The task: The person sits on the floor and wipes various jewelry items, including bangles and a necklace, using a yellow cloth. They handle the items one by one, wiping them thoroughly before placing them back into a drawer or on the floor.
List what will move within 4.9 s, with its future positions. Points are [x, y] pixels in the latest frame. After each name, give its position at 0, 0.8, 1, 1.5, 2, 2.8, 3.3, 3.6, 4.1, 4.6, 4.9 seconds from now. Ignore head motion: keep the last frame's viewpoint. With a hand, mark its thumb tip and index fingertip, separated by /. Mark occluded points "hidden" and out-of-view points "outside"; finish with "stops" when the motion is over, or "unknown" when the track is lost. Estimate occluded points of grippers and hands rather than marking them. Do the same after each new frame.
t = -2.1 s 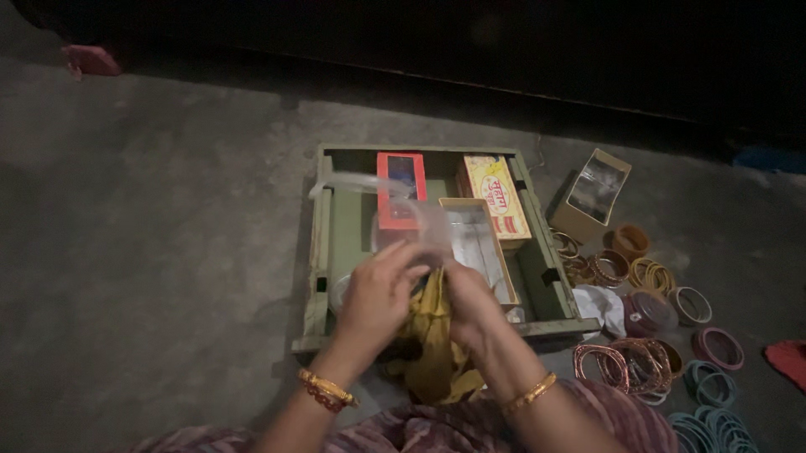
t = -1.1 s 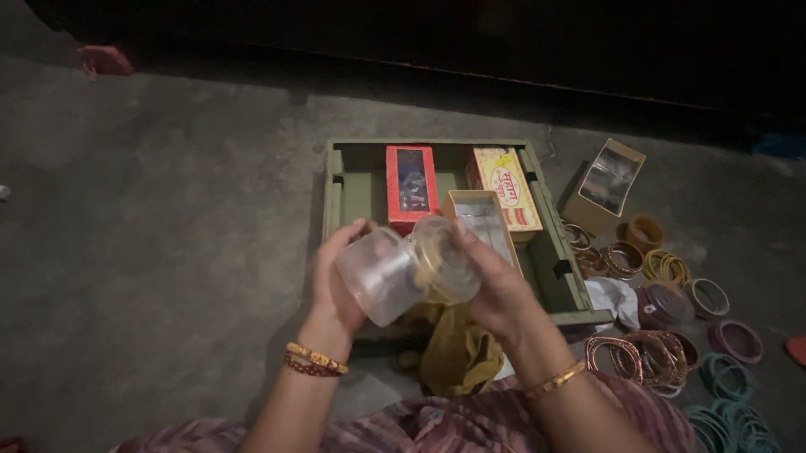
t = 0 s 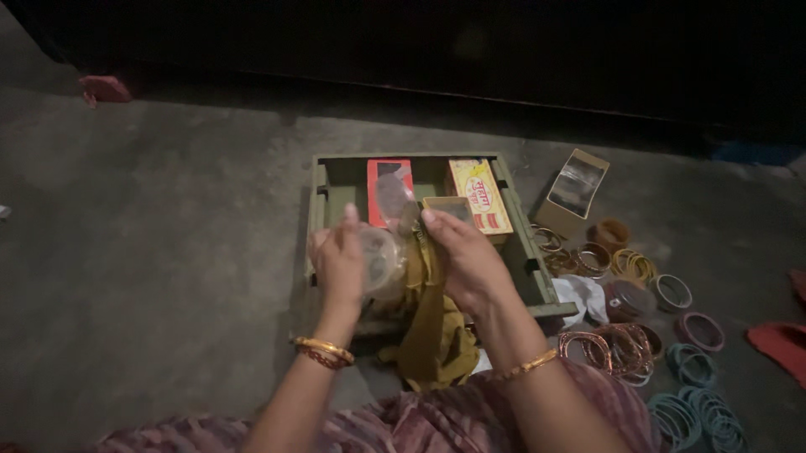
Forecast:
empty clear plastic tub with hinged lid: [375, 259] [356, 245] [360, 246] [347, 236] [321, 252] [335, 248] [360, 260] [347, 260] [347, 259] [354, 254] [346, 261]
mustard yellow cloth: [431, 321] [418, 291] [429, 288] [396, 322] [412, 297] [400, 321] [411, 293] [389, 296] [401, 342] [408, 338] [397, 333]
left hand: [351, 211]/[360, 223] [348, 215]/[372, 212] [350, 225]/[371, 212] [360, 241]/[362, 225] [295, 215]/[324, 215] [309, 218]/[341, 214] [333, 228]/[368, 227] [326, 229]/[354, 230] [339, 235]/[358, 227] [335, 236]/[355, 226] [329, 237]/[362, 233]
right hand: [427, 214]/[408, 214] [417, 219]/[410, 187] [471, 194]/[460, 183] [392, 235]/[381, 215] [309, 312]/[333, 236] [353, 264]/[356, 208] [426, 218]/[425, 211] [373, 290]/[356, 255] [393, 298]/[367, 244] [384, 284]/[362, 230] [388, 300]/[357, 264]

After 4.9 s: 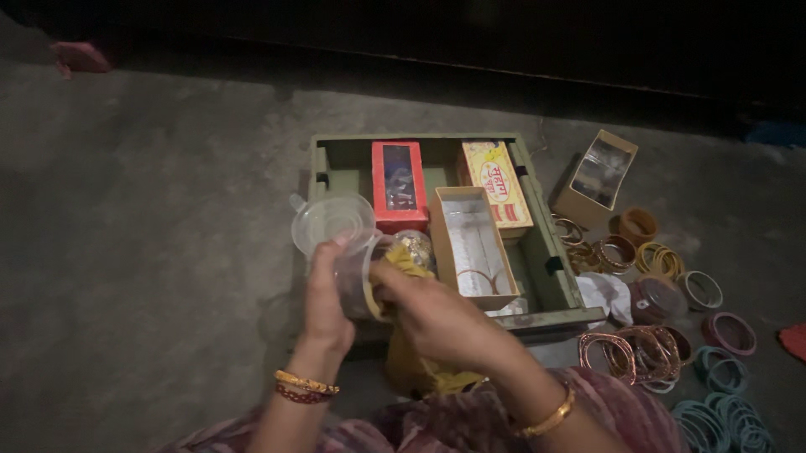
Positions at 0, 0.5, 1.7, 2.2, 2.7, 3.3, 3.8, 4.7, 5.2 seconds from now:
empty clear plastic tub with hinged lid: [358, 273] [364, 272] [651, 178] outside outside outside outside hidden hidden
mustard yellow cloth: [416, 352] [419, 365] [434, 324] [434, 324] [434, 324] [434, 324] [434, 324] [434, 324] [415, 328]
left hand: [337, 242]/[373, 236] [357, 245]/[365, 223] [482, 200]/[472, 165] [753, 288]/[756, 270] [756, 320]/[766, 312] [697, 292]/[710, 284] [466, 217]/[480, 211] [333, 241]/[347, 234] [305, 239]/[317, 233]
right hand: [405, 315]/[370, 273] [409, 301]/[381, 267] [625, 190]/[607, 190] outside/[803, 357] outside outside [707, 268]/[701, 270] [385, 250]/[386, 240] [417, 275]/[415, 267]

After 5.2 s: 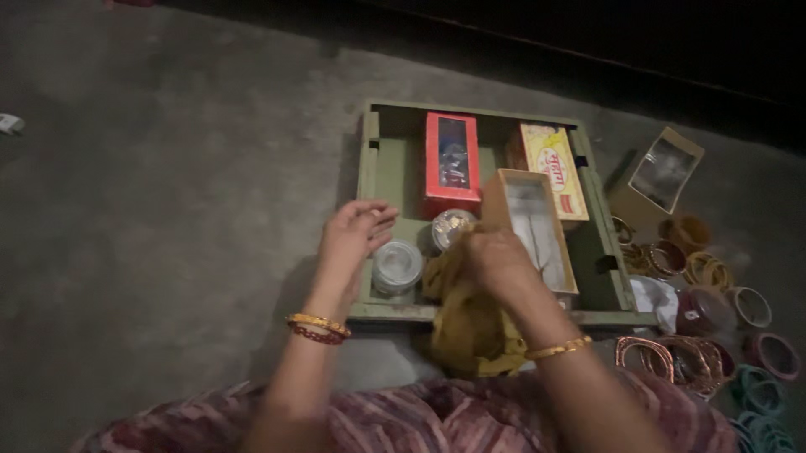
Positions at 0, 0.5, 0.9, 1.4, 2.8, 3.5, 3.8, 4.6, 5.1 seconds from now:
mustard yellow cloth: [471, 315] [483, 303] [472, 331] [443, 332] [443, 343] stops
open tan cardboard box with white lining: [529, 233] [520, 213] [532, 228] [539, 213] [638, 190] stops
clear round jewelry container with hinged lid: [452, 230] [452, 230] [452, 230] [452, 230] [457, 233] [484, 206] [483, 214] [474, 217] [480, 226]
black and gold necklace bunch: [453, 228] [453, 228] [453, 228] [453, 228] [456, 231] [486, 205] [483, 214] [477, 219] [482, 226]
left hand: [371, 209]/[381, 205] [411, 223]/[412, 210] [457, 286]/[452, 248] [422, 278]/[427, 281] [423, 269]/[426, 262] [437, 205]/[436, 196] [450, 209]/[452, 188] [447, 219]/[463, 204] [459, 227]/[469, 205]
right hand: [475, 260]/[473, 251] [491, 238]/[485, 237] [494, 233]/[524, 205] [556, 225]/[563, 207] [446, 258]/[470, 206] [511, 213]/[485, 190] [502, 251]/[501, 206] [504, 227]/[512, 208] [505, 234]/[511, 214]

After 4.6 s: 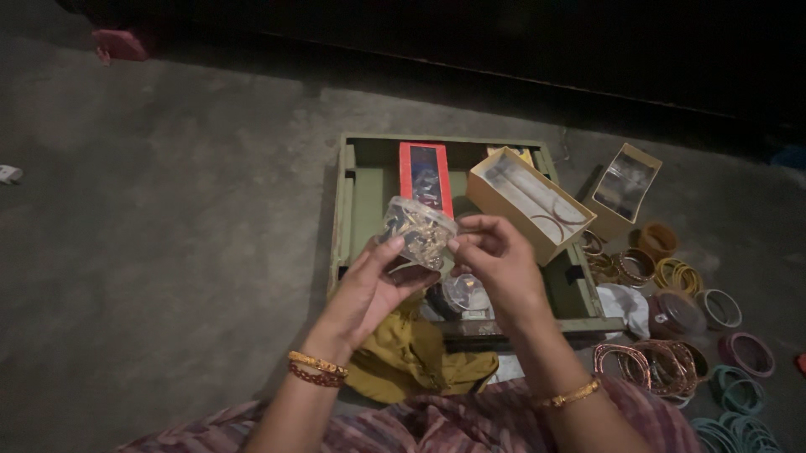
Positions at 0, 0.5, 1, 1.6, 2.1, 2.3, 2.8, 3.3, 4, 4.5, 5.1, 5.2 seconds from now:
clear round jewelry container with hinged lid: [419, 235] [428, 244] [438, 268] [425, 285] [424, 285] [431, 280] [442, 276] [442, 282] [440, 284] [425, 291] stops
black and gold necklace bunch: [421, 237] [428, 244] [439, 265] [432, 281] [426, 282] [433, 264] [449, 262] [473, 240] [477, 254] [477, 250] [447, 266] [429, 266]
left hand: [396, 239]/[416, 224] [407, 246]/[423, 225] [415, 275]/[430, 245] [390, 279]/[427, 249] [397, 256]/[411, 249] [396, 256]/[408, 241] [458, 317]/[431, 242] [445, 318]/[418, 245] [455, 302]/[439, 258] [431, 274]/[417, 253] [363, 220]/[378, 225] [359, 219]/[376, 224]
right hand: [454, 243]/[463, 225] [459, 250]/[465, 231] [494, 214]/[492, 217] [445, 279]/[434, 252] [454, 252]/[455, 242] [482, 223]/[483, 223] [489, 218]/[486, 222] [540, 190]/[535, 190] [531, 188]/[516, 182] [551, 181]/[538, 177] [466, 255]/[462, 237] [442, 285]/[438, 254]

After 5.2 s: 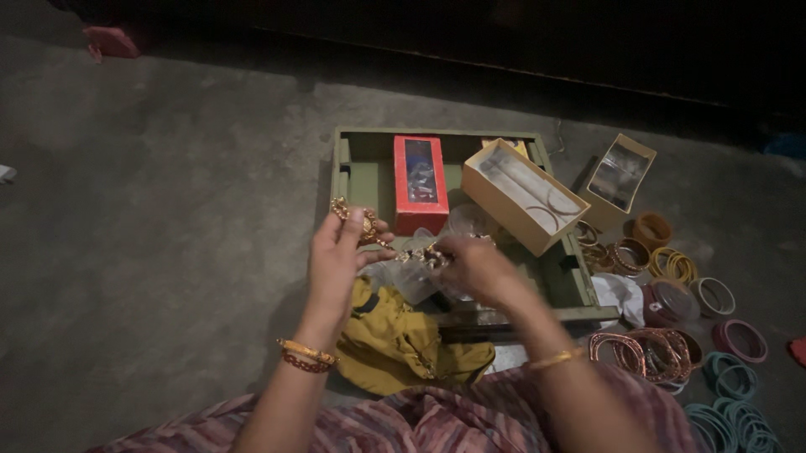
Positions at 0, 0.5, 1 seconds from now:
black and gold necklace bunch: [426, 255] [455, 230] [494, 241]
left hand: [355, 210]/[373, 215] [363, 225]/[371, 225] [437, 261]/[433, 239]
right hand: [439, 276]/[436, 245] [466, 226]/[454, 214] [502, 196]/[491, 162]

